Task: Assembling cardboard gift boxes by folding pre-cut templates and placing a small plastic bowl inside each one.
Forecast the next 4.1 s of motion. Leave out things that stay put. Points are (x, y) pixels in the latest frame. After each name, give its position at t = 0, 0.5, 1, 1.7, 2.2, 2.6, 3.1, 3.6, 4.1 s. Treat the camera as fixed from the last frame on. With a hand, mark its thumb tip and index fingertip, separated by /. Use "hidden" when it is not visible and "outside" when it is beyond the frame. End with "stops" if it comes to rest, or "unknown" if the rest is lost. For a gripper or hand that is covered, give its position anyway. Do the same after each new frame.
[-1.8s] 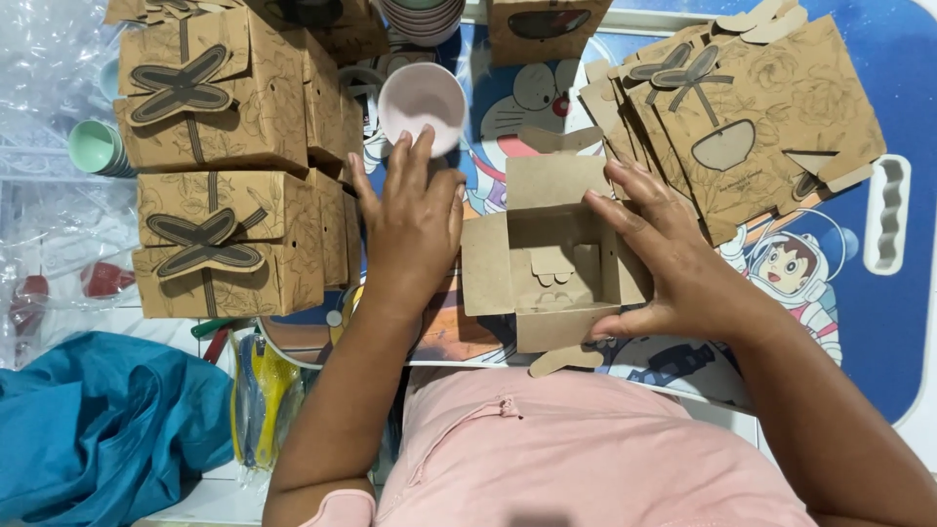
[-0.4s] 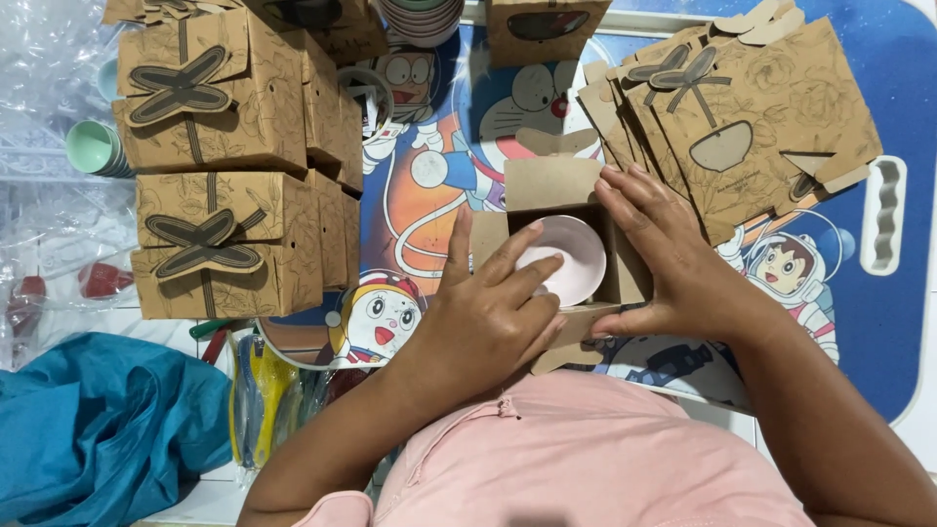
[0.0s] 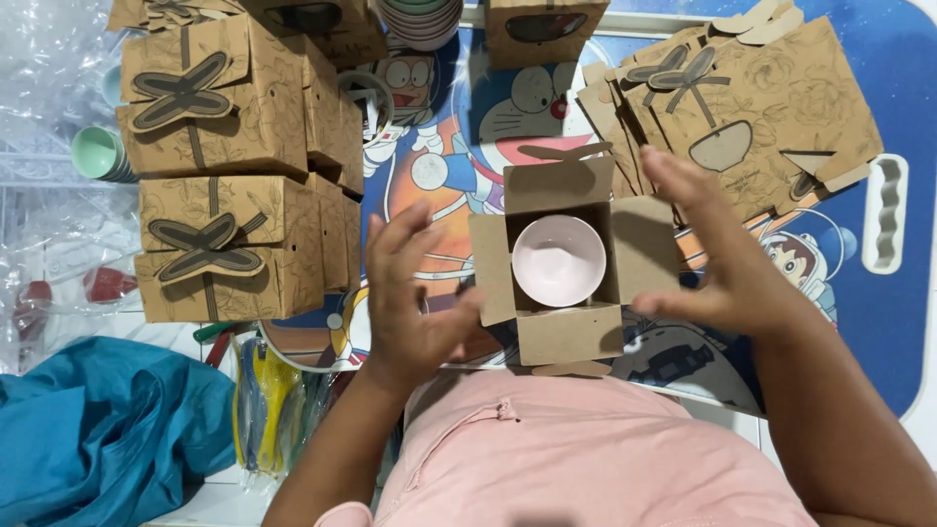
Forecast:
brown cardboard gift box with bow: (562, 263) (559, 277) (563, 263) (561, 258) (567, 254) (574, 270) (585, 285) (574, 280) (560, 280)
left hand: (481, 292)/(450, 240) (523, 335)/(527, 276) (537, 299)/(548, 258) (527, 309)/(530, 284) (535, 276)/(527, 228) (569, 270)/(554, 261) (584, 300)/(572, 296) (545, 274)/(543, 282) (534, 265)/(530, 274)
right hand: (638, 297)/(643, 166) (651, 258)/(638, 218) (644, 268)/(599, 250) (613, 318)/(594, 258) (613, 268)/(602, 219) (619, 260)/(630, 229) (620, 254)/(615, 246) (616, 265)/(612, 262) (615, 272)/(605, 274)

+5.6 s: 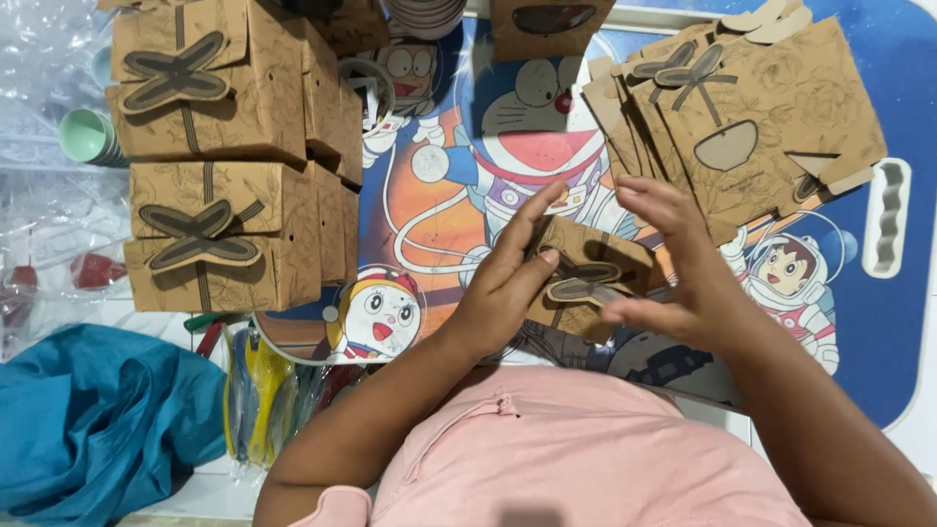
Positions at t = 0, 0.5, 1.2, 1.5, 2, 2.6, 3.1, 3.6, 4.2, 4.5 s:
brown cardboard gift box with bow: (586, 278) (594, 280) (590, 279) (596, 279) (590, 276) (572, 248) (433, 111) (438, 76) stops
left hand: (556, 251)/(562, 185) (580, 264)/(584, 198) (521, 237)/(522, 164) (558, 255)/(554, 174) (536, 246)/(531, 168) (496, 310)/(509, 305) (499, 296)/(506, 292) (504, 288)/(513, 283) (511, 283)/(522, 276) (515, 285)/(525, 279)
right hand: (605, 321)/(614, 201) (579, 315)/(592, 212) (700, 244)/(685, 160) (673, 253)/(657, 171) (649, 260)/(638, 176) (568, 309)/(547, 212) (451, 171)/(411, 84) (569, 170)/(571, 99) (793, 139)/(880, 65) (872, 115)/(924, 71)

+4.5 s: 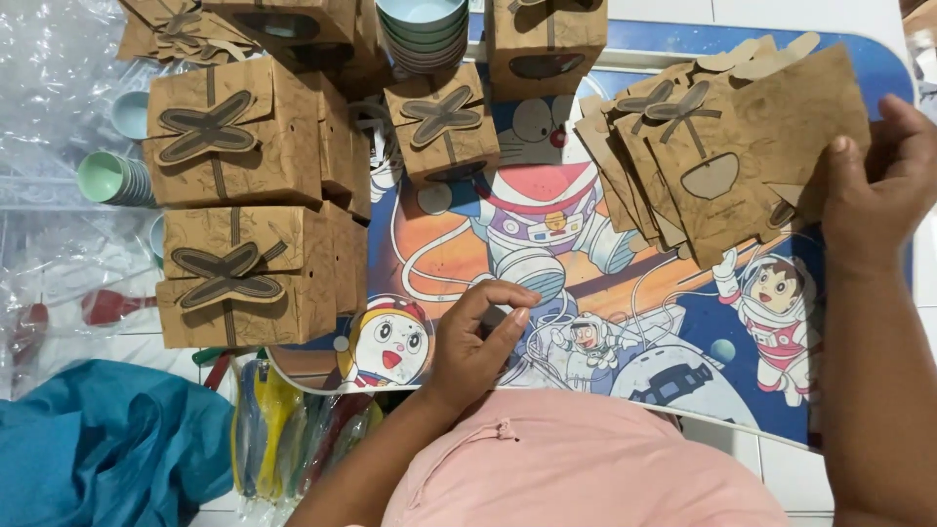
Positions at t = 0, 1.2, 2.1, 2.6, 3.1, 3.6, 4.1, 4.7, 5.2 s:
brown cardboard gift box template: (761, 146) (560, 246) (576, 276) (576, 303) (583, 314) (618, 297) (655, 250) (610, 287) (631, 265)
left hand: (522, 311)/(531, 305) (515, 258)/(440, 196) (494, 252)/(478, 210) (511, 262)/(515, 244) (516, 272)/(487, 220) (623, 280)/(631, 249) (612, 334)/(612, 324) (560, 370)/(561, 354) (583, 340)/(539, 205)
right hand: (845, 143)/(887, 104) (671, 209)/(663, 189) (682, 236)/(676, 181) (655, 259)/(660, 234) (666, 283)/(658, 278) (679, 290)/(666, 272) (706, 315)/(777, 221) (626, 371)/(661, 187) (645, 344)/(721, 173)

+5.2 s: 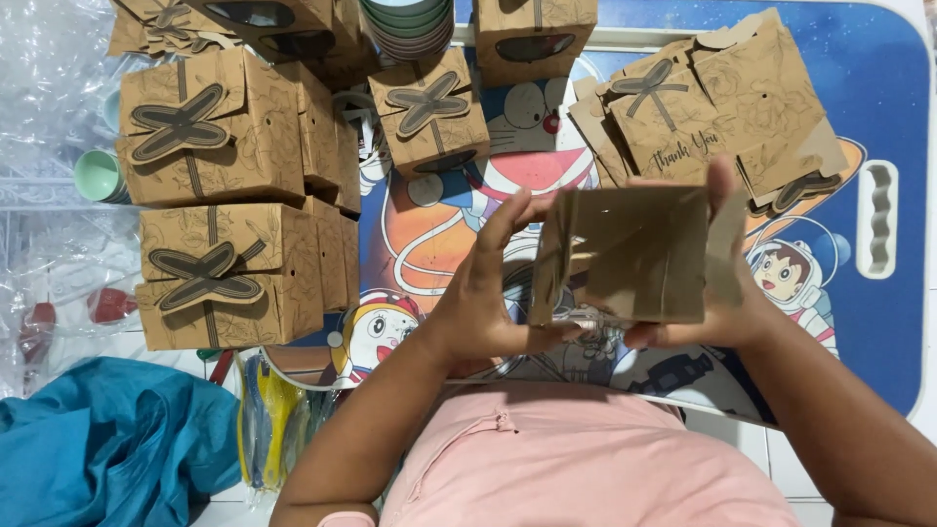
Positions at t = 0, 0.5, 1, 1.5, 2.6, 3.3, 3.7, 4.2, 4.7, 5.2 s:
brown cardboard gift box template: (622, 258) (618, 256) (604, 273) (608, 266) (592, 268) (622, 287) (596, 294) (597, 283) stops
left hand: (575, 335)/(525, 198) (573, 343)/(524, 191) (559, 301)/(512, 185) (565, 307)/(531, 201) (536, 274)/(534, 201) (573, 406)/(579, 247) (588, 373)/(561, 239) (592, 356)/(563, 234) (598, 368)/(596, 274) (600, 361)/(606, 265)
right hand: (639, 338)/(715, 160) (631, 341)/(702, 188) (623, 361)/(680, 212) (637, 344)/(703, 178) (628, 327)/(621, 274) (634, 225)/(616, 201) (640, 226)/(625, 195) (665, 375)/(630, 317) (670, 296)/(653, 231) (662, 308)/(646, 245)

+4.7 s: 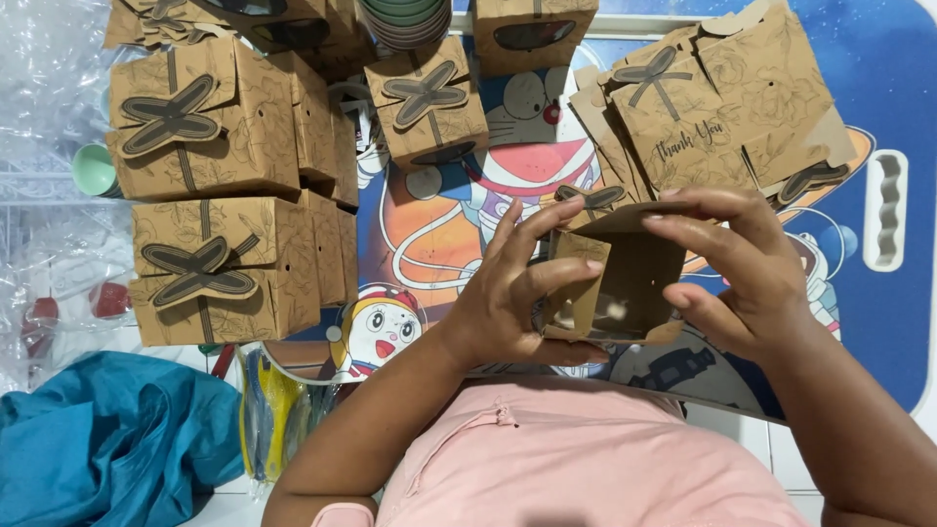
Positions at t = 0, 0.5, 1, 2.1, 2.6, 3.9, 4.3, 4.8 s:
brown cardboard gift box template: (609, 275) (602, 277) (603, 273) (598, 270) (590, 295) (591, 284) stops
left hand: (599, 363)/(597, 267) (601, 356)/(608, 258) (583, 328)/(554, 245) (554, 262)/(548, 207) (542, 243)/(529, 202) (559, 381)/(578, 222) (548, 373)/(583, 259) (580, 348)/(585, 251)
right hand: (673, 290)/(656, 223) (664, 302)/(648, 238) (670, 275)/(657, 258) (643, 313)/(607, 285) (650, 304)/(626, 281) (636, 266)/(627, 250) (634, 259)/(639, 261) (613, 280)/(632, 277)

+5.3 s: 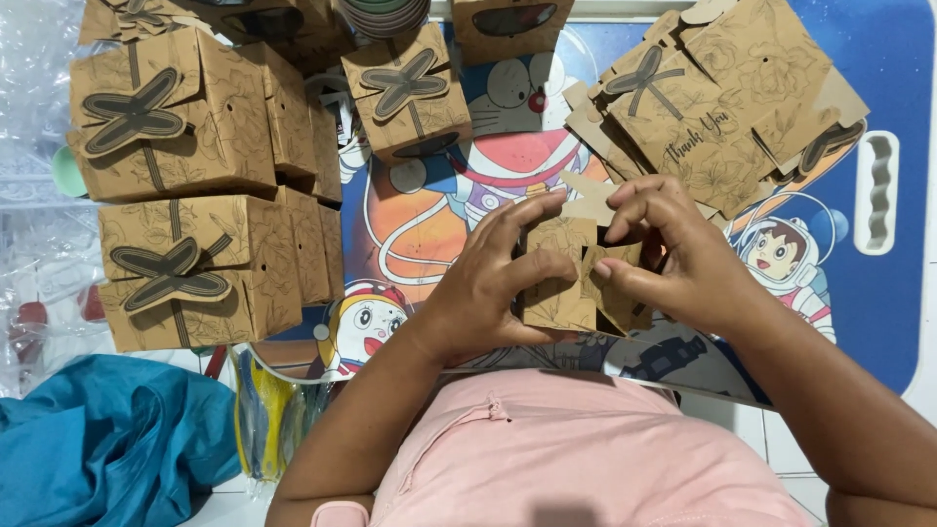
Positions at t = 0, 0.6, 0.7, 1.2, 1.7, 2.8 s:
left hand: (577, 336)/(573, 276) (579, 335)/(572, 274) (577, 335)/(572, 275) (578, 324)/(577, 295) (578, 327)/(575, 295) (580, 337)/(561, 219)
right hand: (600, 268)/(609, 243) (596, 273)/(597, 248) (598, 266)/(600, 244) (609, 239)/(616, 233) (608, 235)/(611, 226) (642, 207)/(638, 147)

